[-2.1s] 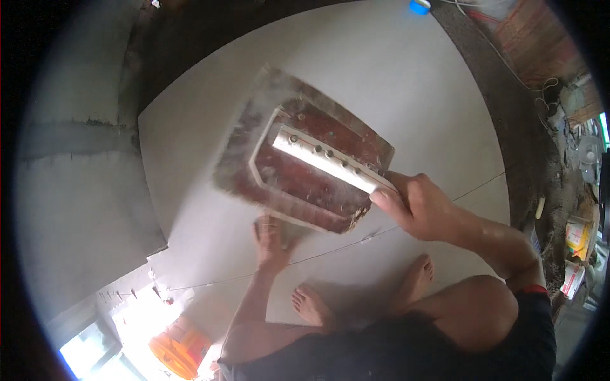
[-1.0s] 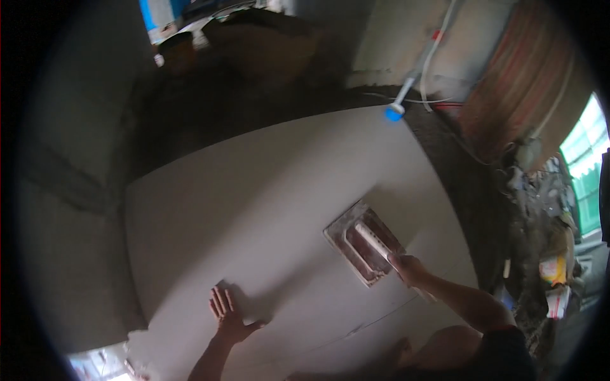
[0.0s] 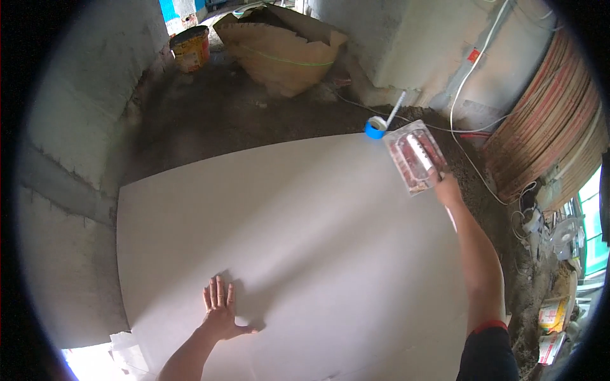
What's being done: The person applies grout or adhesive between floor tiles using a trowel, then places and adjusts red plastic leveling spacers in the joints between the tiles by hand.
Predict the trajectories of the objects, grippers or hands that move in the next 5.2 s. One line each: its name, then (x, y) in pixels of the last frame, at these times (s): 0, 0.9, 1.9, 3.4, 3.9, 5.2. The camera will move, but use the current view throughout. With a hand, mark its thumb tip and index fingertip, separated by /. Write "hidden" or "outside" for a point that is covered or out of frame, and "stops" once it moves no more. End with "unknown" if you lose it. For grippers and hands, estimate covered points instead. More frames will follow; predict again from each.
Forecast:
reddish tile beating paddle with white handle: (416, 156) (364, 282) (363, 285) (330, 339) (233, 323) (176, 240)
blue and white cup with upright ruler: (376, 127) (358, 131) (128, 222) (155, 165) (154, 186) (154, 186)
left hand: (257, 333)/(228, 286) (241, 267)/(211, 252) (248, 266)/(217, 253) (163, 181)/(151, 165) (173, 300)/(148, 282) (182, 286)/(160, 262)
right hand: (430, 172)/(437, 173) (366, 137)/(369, 126) (351, 250)/(360, 234) outside outside (217, 288)/(237, 307)

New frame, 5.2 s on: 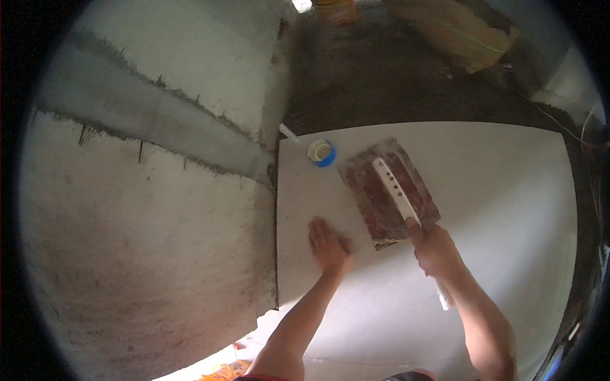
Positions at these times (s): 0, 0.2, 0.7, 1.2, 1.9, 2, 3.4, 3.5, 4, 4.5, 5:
reddish tile beating paddle with white handle: (389, 192) (400, 192) (483, 269) (503, 302) (491, 291) (488, 295) (515, 290) (526, 274) (545, 289) (554, 289) (564, 288)
left hand: (344, 236)/(323, 219) (336, 238)/(318, 221) (323, 235)/(308, 221) (317, 225)/(303, 212) (385, 301)/(382, 280) (386, 302)/(382, 280) (410, 258)/(400, 242) (450, 247)/(441, 230) (462, 253)/(458, 234) (456, 251)/(452, 231) (458, 251)/(453, 230)
right hand: (414, 221)/(415, 237) (435, 254)/(436, 263) (477, 322)/(470, 327) (498, 336)/(485, 347) (477, 348)/(467, 358) (473, 357)/(465, 363) (506, 309)/(488, 320) (523, 289)/(507, 300) (544, 300)/(531, 309) (554, 300)/(541, 307) (566, 297)/(552, 303)

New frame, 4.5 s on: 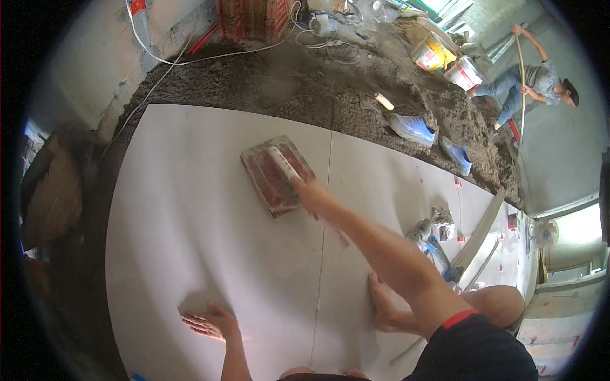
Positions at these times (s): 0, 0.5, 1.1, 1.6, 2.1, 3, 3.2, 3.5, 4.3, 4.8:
reddish tile beating paddle with white handle: (279, 174) (282, 159) (255, 125) (255, 179) (255, 179) (210, 211) (253, 272) (215, 305) (269, 324) (271, 329)
right hand: (293, 176)/(299, 193) (294, 158)/(298, 177) (286, 155)/(291, 168) (304, 154)/(308, 156) (349, 143)/(337, 132) (306, 239)/(311, 224) (289, 267)/(315, 264) (235, 314)/(262, 304) (292, 328)/(293, 311) (299, 329)/(301, 314)

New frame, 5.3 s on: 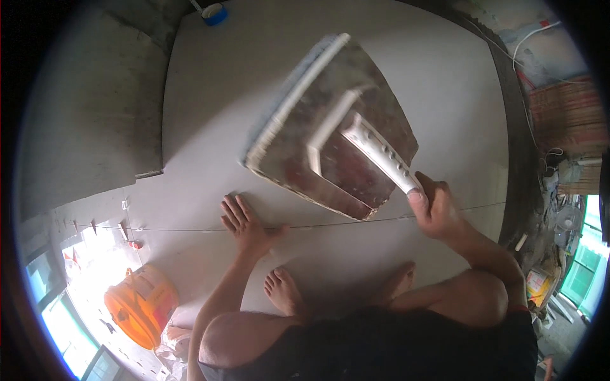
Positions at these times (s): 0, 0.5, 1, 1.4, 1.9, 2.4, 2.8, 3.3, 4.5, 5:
reddish tile beating paddle with white handle: (334, 131) (346, 132) (401, 152) (390, 94) (405, 152) (360, 72) (283, 160) (280, 157) (237, 89) (241, 101)
left hand: (284, 228)/(236, 196) (284, 225)/(235, 194) (315, 204)/(273, 162) (346, 223)/(322, 169) (284, 192)/(245, 171) (209, 219)/(168, 218) (213, 221)/(169, 218) (214, 219)/(171, 220) (164, 189)/(130, 186) (165, 190)/(131, 185)
right hand: (404, 189)/(408, 195) (406, 168)/(414, 188) (427, 177)/(430, 193) (453, 165)/(447, 182) (432, 175)/(433, 184) (411, 111)/(422, 130) (300, 162)/(325, 176) (291, 171)/(317, 170) (241, 96)/(264, 126) (248, 100)/(272, 131)

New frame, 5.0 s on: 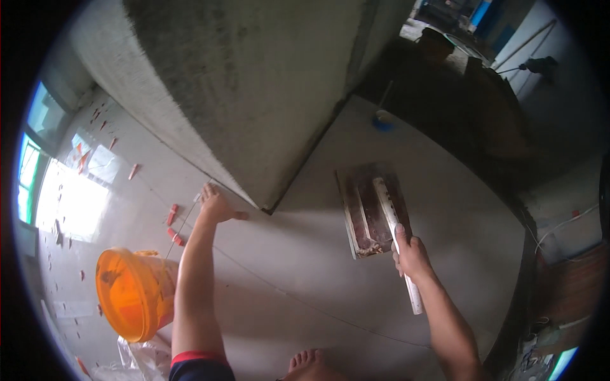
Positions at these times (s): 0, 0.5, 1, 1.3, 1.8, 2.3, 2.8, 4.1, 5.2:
reddish tile beating paddle with white handle: (372, 210) (404, 149) (399, 144) (388, 175) (393, 205) (370, 242) (380, 238) (397, 259) (437, 279)
left hand: (246, 219)/(213, 183) (245, 220)/(211, 183) (244, 221)/(223, 184) (247, 219)/(240, 183) (249, 218)/(225, 187) (255, 264)/(226, 218) (258, 272)/(228, 223) (254, 279)/(220, 237) (130, 293)/(128, 287)
right hand: (401, 226)/(397, 255) (420, 178)/(413, 202) (413, 165)/(407, 185) (401, 181)/(400, 194) (409, 214)/(404, 237) (380, 255)/(389, 278) (378, 258)/(378, 286) (415, 297)/(415, 304) (390, 296)/(391, 298)

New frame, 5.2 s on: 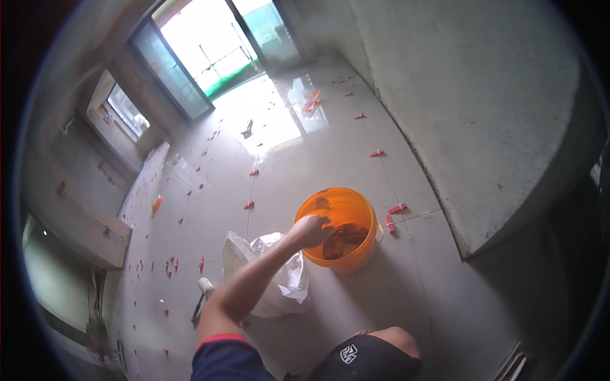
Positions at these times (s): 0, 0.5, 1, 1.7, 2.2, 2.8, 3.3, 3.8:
reddish tile beating paddle with white handle: (511, 364) (501, 351) (511, 363) (506, 363) stops
left hand: (333, 228)/(329, 223) (345, 248)/(349, 247) (369, 237)/(373, 231) (273, 295)/(262, 297) (267, 296)/(263, 284) (269, 276)/(270, 273) (301, 286)/(306, 280) (280, 297)/(280, 286)
right hand: (471, 364)/(468, 367) (378, 338)/(376, 337) (513, 373)/(509, 376) (391, 309)/(392, 304) (312, 305)/(315, 301) (327, 287)/(331, 285) (328, 303)/(330, 297) (341, 310)/(343, 307)

